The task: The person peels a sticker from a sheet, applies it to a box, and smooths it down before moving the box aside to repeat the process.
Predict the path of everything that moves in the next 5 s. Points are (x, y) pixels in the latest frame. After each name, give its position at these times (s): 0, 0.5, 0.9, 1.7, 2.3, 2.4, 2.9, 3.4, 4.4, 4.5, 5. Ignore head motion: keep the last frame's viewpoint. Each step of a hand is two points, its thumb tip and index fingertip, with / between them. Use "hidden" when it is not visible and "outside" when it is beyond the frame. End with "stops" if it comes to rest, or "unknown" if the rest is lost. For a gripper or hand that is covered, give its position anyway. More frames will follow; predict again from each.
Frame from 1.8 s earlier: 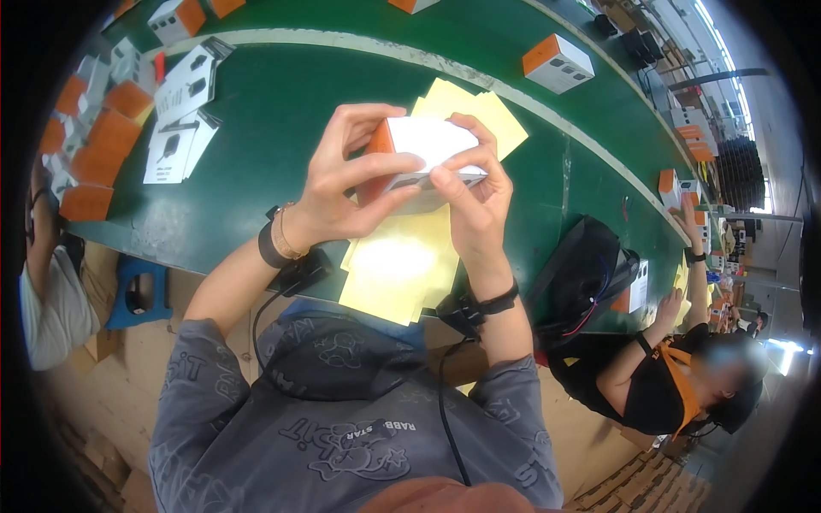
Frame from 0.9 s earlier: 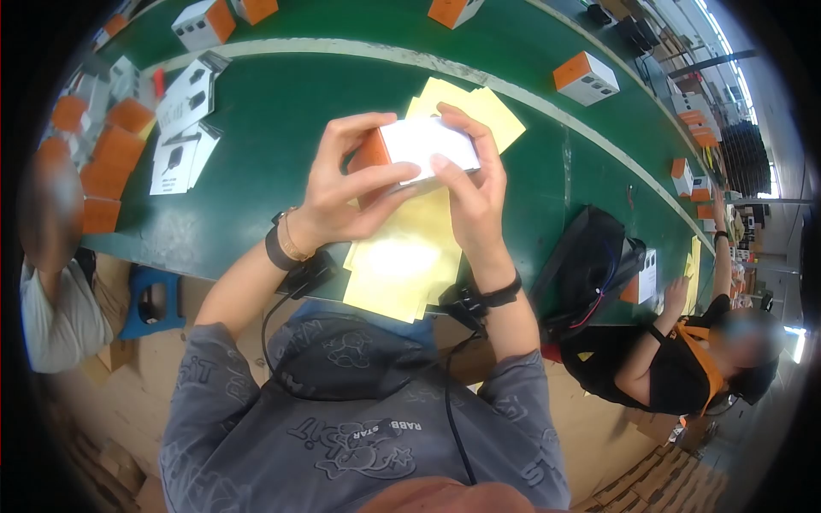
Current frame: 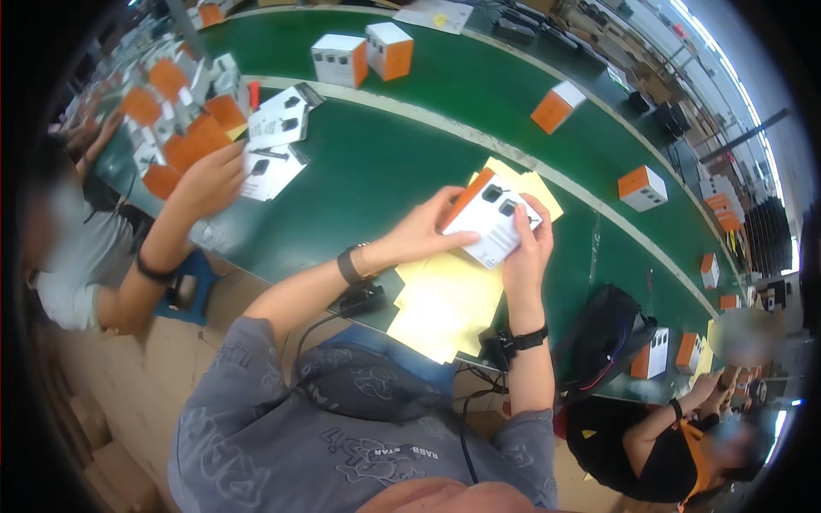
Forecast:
white and orange product box: (490, 218) (510, 103) stops
left hand: (474, 239)/(464, 193) (479, 112)/(450, 100) (460, 254)/(480, 201) (451, 257)/(461, 210) unknown
right hand: (520, 206)/(522, 196) (531, 208)/(532, 193) (515, 214)/(517, 205) (467, 241)/(471, 232) (465, 236)/(466, 233) (465, 235)/(466, 232) (460, 232)/(463, 228) (462, 231)/(467, 222) (459, 233)/(462, 218) (461, 231)/(463, 219) (462, 233)/(464, 224)

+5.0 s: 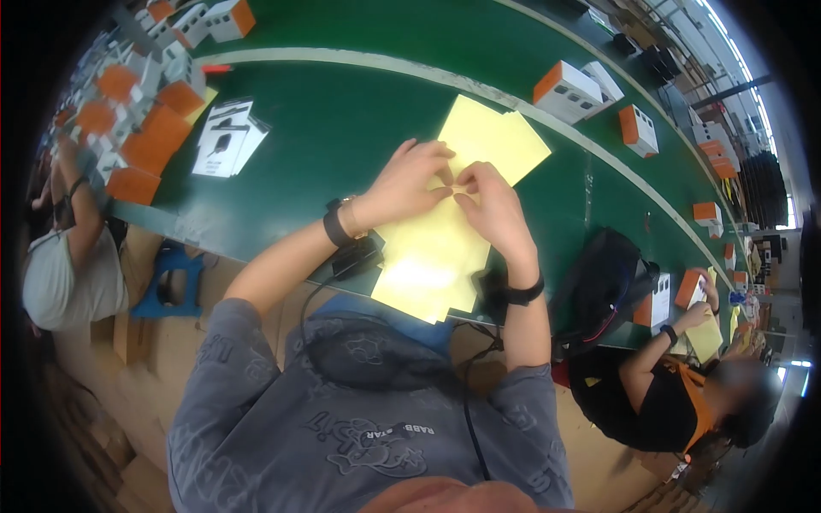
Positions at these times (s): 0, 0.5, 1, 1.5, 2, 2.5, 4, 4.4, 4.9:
white and orange product box: (231, 19) (231, 19) (231, 19) (231, 19) (231, 19) (316, 22) (307, 148) (316, 120) (389, 132)
small clear sticker: (454, 189) (453, 190) (460, 155) hidden hidden hidden (402, 180) hidden hidden
left hand: (446, 191)/(443, 185) (445, 194)/(447, 173) (289, 162)/(251, 106) (246, 137)/(223, 109) (285, 36)/(267, 5) (291, 16)/outside (332, 112)/(355, 94) (363, 86)/(386, 78) (405, 104)/(415, 100)
right hand: (459, 197)/(462, 187) (457, 193)/(463, 186) (461, 170)/(467, 153) (461, 171)/(463, 152) (457, 176)/(465, 135) (433, 178)/(454, 122) (403, 246)/(404, 188) (460, 220)/(496, 144) (446, 140)/(486, 87)

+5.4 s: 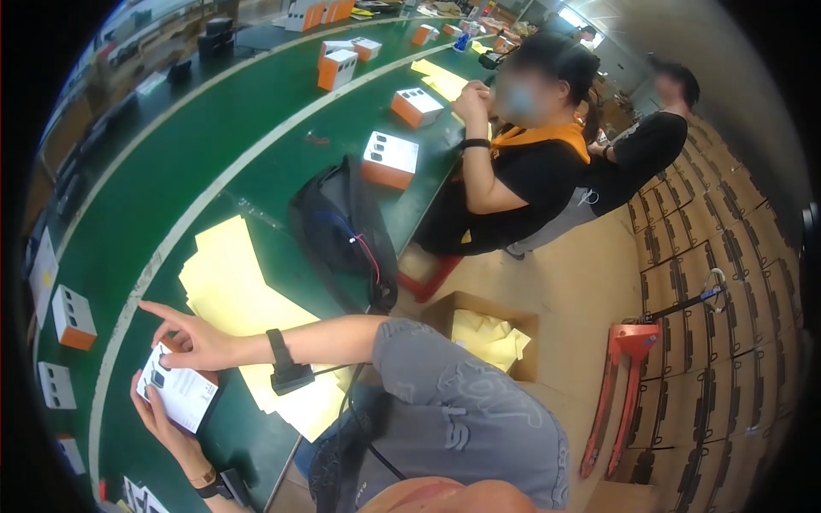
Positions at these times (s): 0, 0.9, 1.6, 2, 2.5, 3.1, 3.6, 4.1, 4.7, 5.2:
white and orange product box: (178, 387) (145, 460) (148, 465) (148, 470) (147, 477) (138, 481) (141, 475) (145, 470) (156, 462) (163, 416)
small clear sticker: hidden (160, 364) (168, 382) (166, 386) hidden hidden hidden hidden hidden hidden
left hand: (146, 386)/(141, 371) (168, 398)/(158, 388) (172, 398)/(160, 389) (173, 399)/(160, 389) (174, 399)/(159, 391) (183, 403)/(164, 399) (189, 402)/(169, 398) (185, 398)/(150, 397) (167, 394)/(146, 388) (182, 383)/(166, 367)
right hand: (171, 365)/(146, 299) (167, 365)/(162, 360) (174, 384)/(167, 372) (180, 397)/(161, 374) (175, 390)/(163, 376) (175, 395)/(169, 382) (173, 380)/(159, 365) (167, 365)/(157, 360) (171, 386)/(159, 360) (168, 333)/(167, 321)

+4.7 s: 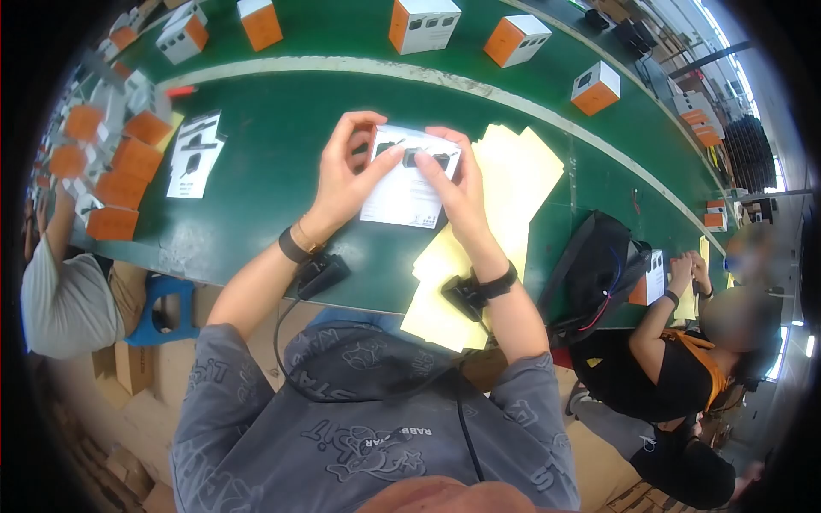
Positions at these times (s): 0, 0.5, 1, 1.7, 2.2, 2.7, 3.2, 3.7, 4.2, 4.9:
white and orange product box: (409, 177) (452, 172) (431, 20) stops
small clear sticker: hidden hidden hidden hidden hidden hidden (501, 238) (497, 235) (531, 174) (474, 140)
left hand: (397, 153)/(384, 122) (418, 170)/(406, 140) (414, 81)/(408, 54) (445, 241)/(469, 202) (447, 243)/(470, 205) unknown
right hand: (416, 158)/(429, 134) (460, 137)/(461, 130) (497, 139)/(485, 126) (500, 238)/(499, 224) (505, 241)/(505, 231) (507, 241)/(508, 233) (506, 242)/(512, 237) (501, 244)/(506, 237) (534, 182)/(541, 171) (478, 147)/(480, 136)

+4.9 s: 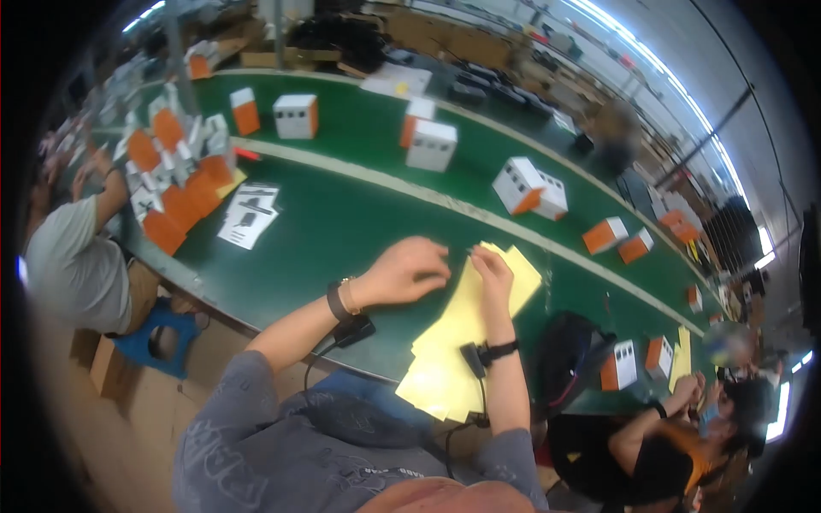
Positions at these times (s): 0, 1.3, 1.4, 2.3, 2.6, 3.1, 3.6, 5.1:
white and orange product box: (296, 115) (357, 155) (370, 186) (461, 285) (448, 269) (441, 261) (439, 259) (459, 262)
small clear sticker: (470, 251) (459, 249) (458, 248) (468, 249) (472, 249) (460, 257) (449, 253) hidden
left hand: (439, 284)/(444, 273) (332, 134)/(337, 106) (340, 148)/(345, 124) (428, 261)/(432, 240) (438, 274)/(439, 251) (435, 271)/(437, 251) (434, 271)/(437, 251) (436, 286)/(439, 252)
right hand: (472, 257)/(475, 249) (461, 253)/(462, 253) (460, 253)/(460, 250) (439, 262)/(456, 250) (474, 258)/(477, 250) (464, 264)/(463, 260) (452, 264)/(456, 257) (447, 264)/(455, 251)

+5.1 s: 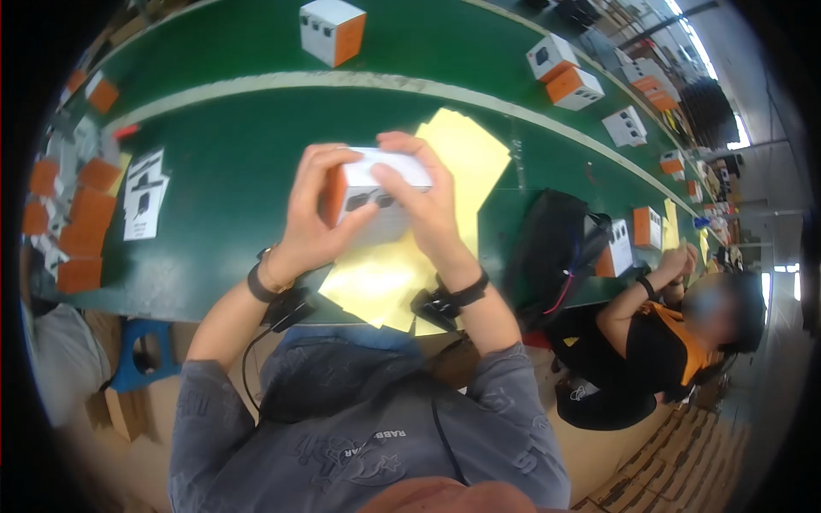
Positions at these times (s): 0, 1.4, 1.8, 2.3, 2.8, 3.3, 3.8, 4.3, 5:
white and orange product box: (378, 192) (368, 27) stops
pile of yellow sticker sheets: (413, 246) (413, 246) (421, 224) (398, 218) (392, 225) stops
left hand: (368, 205)/(358, 158) (372, 132)/(362, 90) (403, 247)/(420, 192) (371, 220)/(372, 179) (368, 218)/(366, 175) unknown
right hand: (374, 173)/(383, 149) (426, 139)/(423, 134) (438, 141)/(435, 131) (414, 187)/(415, 185) (402, 210)/(400, 195) (387, 212)/(388, 200) (385, 217)/(383, 203) (390, 211)/(389, 202) (386, 209)/(388, 197)

